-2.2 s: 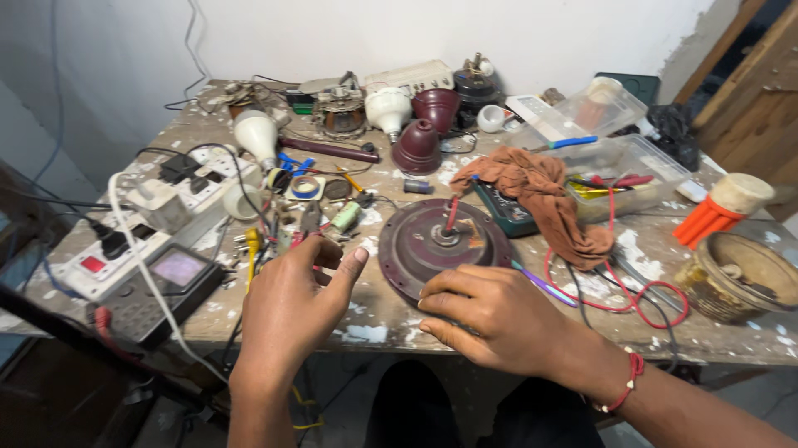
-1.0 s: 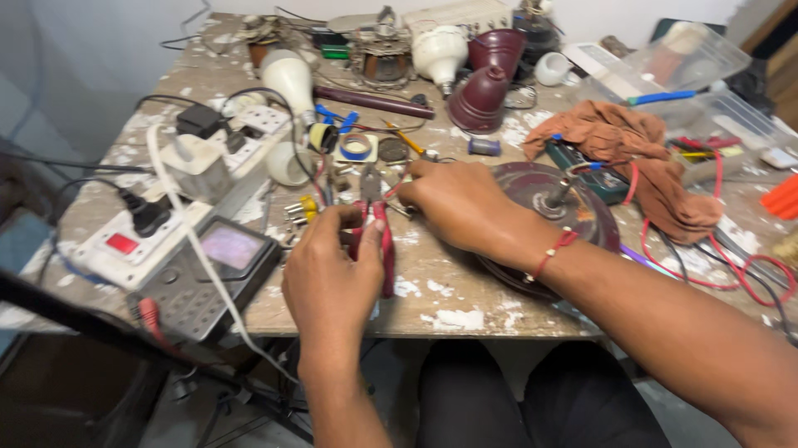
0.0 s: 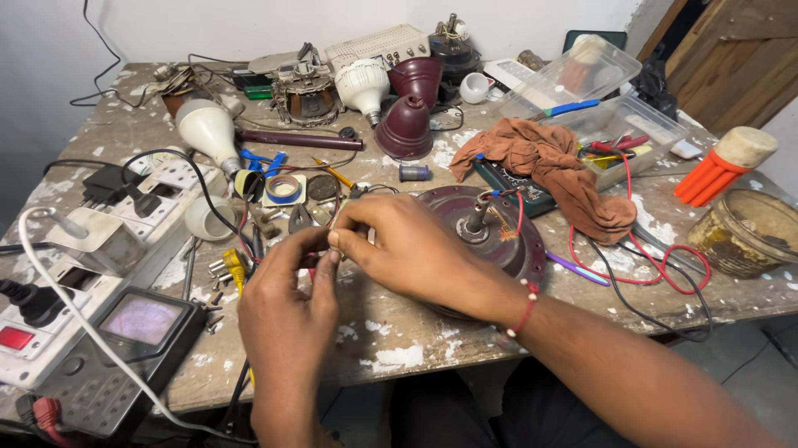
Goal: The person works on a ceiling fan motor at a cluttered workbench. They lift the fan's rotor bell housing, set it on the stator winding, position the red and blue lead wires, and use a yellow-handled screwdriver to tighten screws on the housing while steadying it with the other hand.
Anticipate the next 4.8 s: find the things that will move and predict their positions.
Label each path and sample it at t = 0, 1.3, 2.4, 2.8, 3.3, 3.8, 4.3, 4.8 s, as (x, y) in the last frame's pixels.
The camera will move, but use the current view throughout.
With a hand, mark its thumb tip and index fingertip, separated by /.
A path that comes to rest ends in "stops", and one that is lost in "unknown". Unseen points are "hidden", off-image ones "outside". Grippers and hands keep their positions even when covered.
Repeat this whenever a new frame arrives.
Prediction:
small metal screw: (334, 249) (419, 269) (503, 301) (508, 321) (494, 329) (491, 324) (490, 320) (486, 315)
left hand: (329, 254)/(316, 234) (426, 291)/(410, 265) (463, 303)/(360, 249) (462, 309)/(377, 246) (459, 321)/(396, 254) (456, 313)/(396, 247) (458, 307)/(397, 235) (461, 301)/(400, 231)
right hand: (341, 239)/(345, 235) (436, 291)/(425, 272) (510, 301)/(514, 291) (512, 322)/(517, 312) (503, 332)/(505, 317) (500, 327)/(499, 313) (502, 330)/(495, 314) (494, 325)/(503, 312)

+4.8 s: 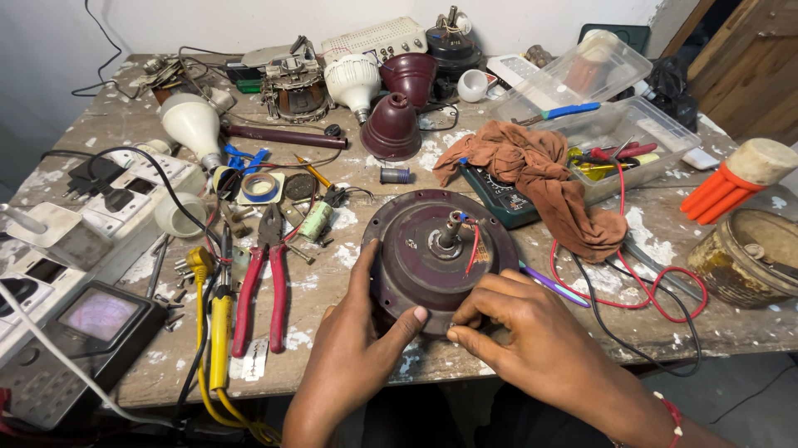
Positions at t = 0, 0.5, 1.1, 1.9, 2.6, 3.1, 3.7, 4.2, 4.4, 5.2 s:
right hand: (455, 341)/(468, 327) (454, 342)/(454, 321) (455, 346)/(455, 318) (449, 342)/(460, 326) (453, 342)/(457, 321) (455, 341)/(452, 321) (464, 339)/(462, 322) stops

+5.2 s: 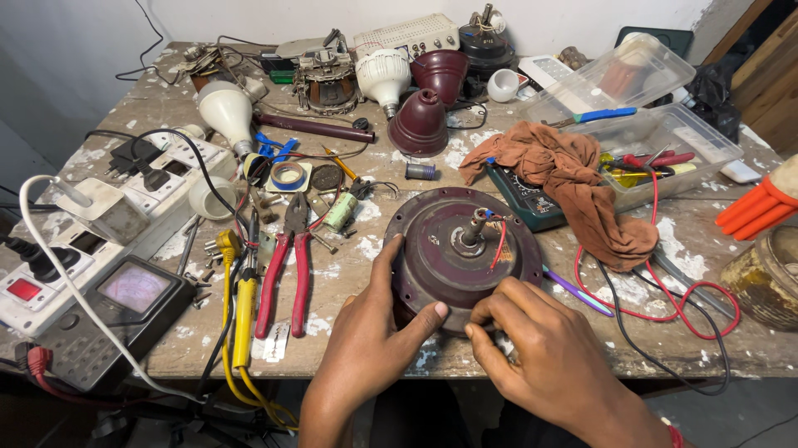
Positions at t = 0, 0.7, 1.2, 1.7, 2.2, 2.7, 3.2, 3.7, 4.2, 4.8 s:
yellow-handled screwdriver: (610, 161) (610, 161) (610, 161) (610, 161) (610, 161) (606, 150) (603, 140) (787, 51) outside (752, 104)
orange-brown cloth rag: (565, 182) (565, 182) (565, 182) (565, 182) (527, 168) (536, 169) (532, 170) (530, 168) (540, 172) (540, 172)
left hand: (443, 312)/(390, 233) (439, 312)/(387, 232) (414, 294)/(374, 259) (636, 270)/(613, 239) (603, 218)/(601, 180) (612, 223)/(621, 189) (610, 221)/(621, 183) (606, 194)/(611, 166) (612, 172)/(605, 169) (537, 147)/(544, 160)
right hand: (475, 334)/(484, 322) (471, 333)/(476, 321) (587, 287)/(591, 268) (707, 200)/(729, 196) (619, 164)/(601, 154) (572, 175)/(574, 169) (601, 163)/(592, 139) outside/(790, 30) outside/(794, 47) (767, 101)/(765, 90)

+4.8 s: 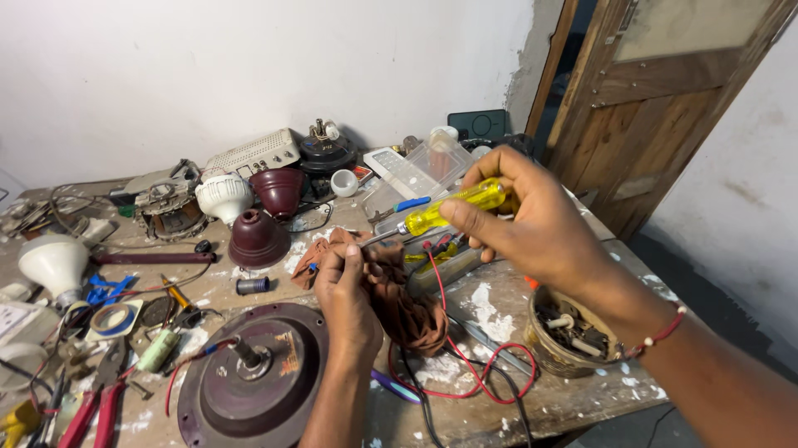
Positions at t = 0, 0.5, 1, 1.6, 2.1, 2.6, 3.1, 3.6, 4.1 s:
maroon ceiling fan motor: (256, 376) (256, 376) (256, 376) (259, 380) (271, 376) stops
yellow-handled screwdriver: (446, 212) (467, 208) (419, 262) (293, 352) (263, 356) (245, 368) (161, 426) outside outside
left hand: (352, 247)/(363, 257) (365, 261)/(375, 275) (198, 383)/(230, 368) (215, 357)/(181, 333) (228, 370)/(212, 353) (238, 378)/(215, 352) (257, 388)/(215, 340) (254, 391)/(201, 333) (256, 390)/(205, 334)
right hand: (450, 210)/(461, 196) (460, 211)/(462, 187) (460, 214)/(438, 195) (341, 321)/(353, 296) (318, 325)/(337, 304) (305, 347)/(327, 315) (259, 420)/(252, 318) (263, 413)/(195, 369) (244, 413)/(176, 380)

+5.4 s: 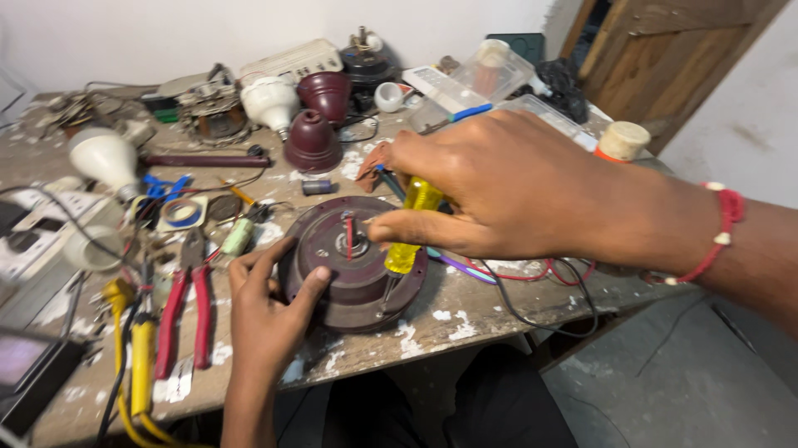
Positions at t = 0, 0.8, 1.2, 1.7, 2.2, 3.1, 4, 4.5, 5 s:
small metal screw: (379, 315) (369, 315) (365, 315) stops
yellow-handled screwdriver: (413, 229) (425, 240) (421, 233) (423, 236) (437, 227) (427, 228) (422, 259) (421, 240) (418, 245)
right hand: (382, 229)/(392, 172) (455, 252)/(422, 219) (436, 254)/(409, 201) (427, 262)/(403, 202) (442, 240)/(420, 204) (447, 240)/(420, 208) (446, 272)/(416, 243) (446, 254)/(421, 220) (446, 258)/(418, 224)

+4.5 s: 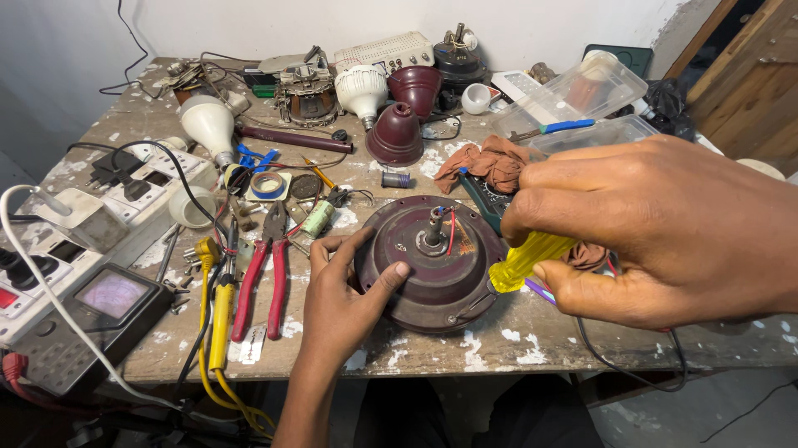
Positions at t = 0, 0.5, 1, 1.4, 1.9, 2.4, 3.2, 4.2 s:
small metal screw: (451, 320) (451, 320) (452, 320) (451, 320) (452, 318) (451, 319) (450, 320) (479, 327)
yellow-handled screwdriver: (526, 259) (522, 263) (524, 260) (523, 261) (527, 263) (524, 251) (525, 258) (494, 239)
right hand: (553, 279)/(529, 237) (553, 283)/(525, 241) (552, 279)/(530, 237) (558, 281)/(531, 236) (561, 283)/(530, 241) (553, 273)/(528, 227) (553, 279)/(525, 238) (496, 264)/(461, 205)

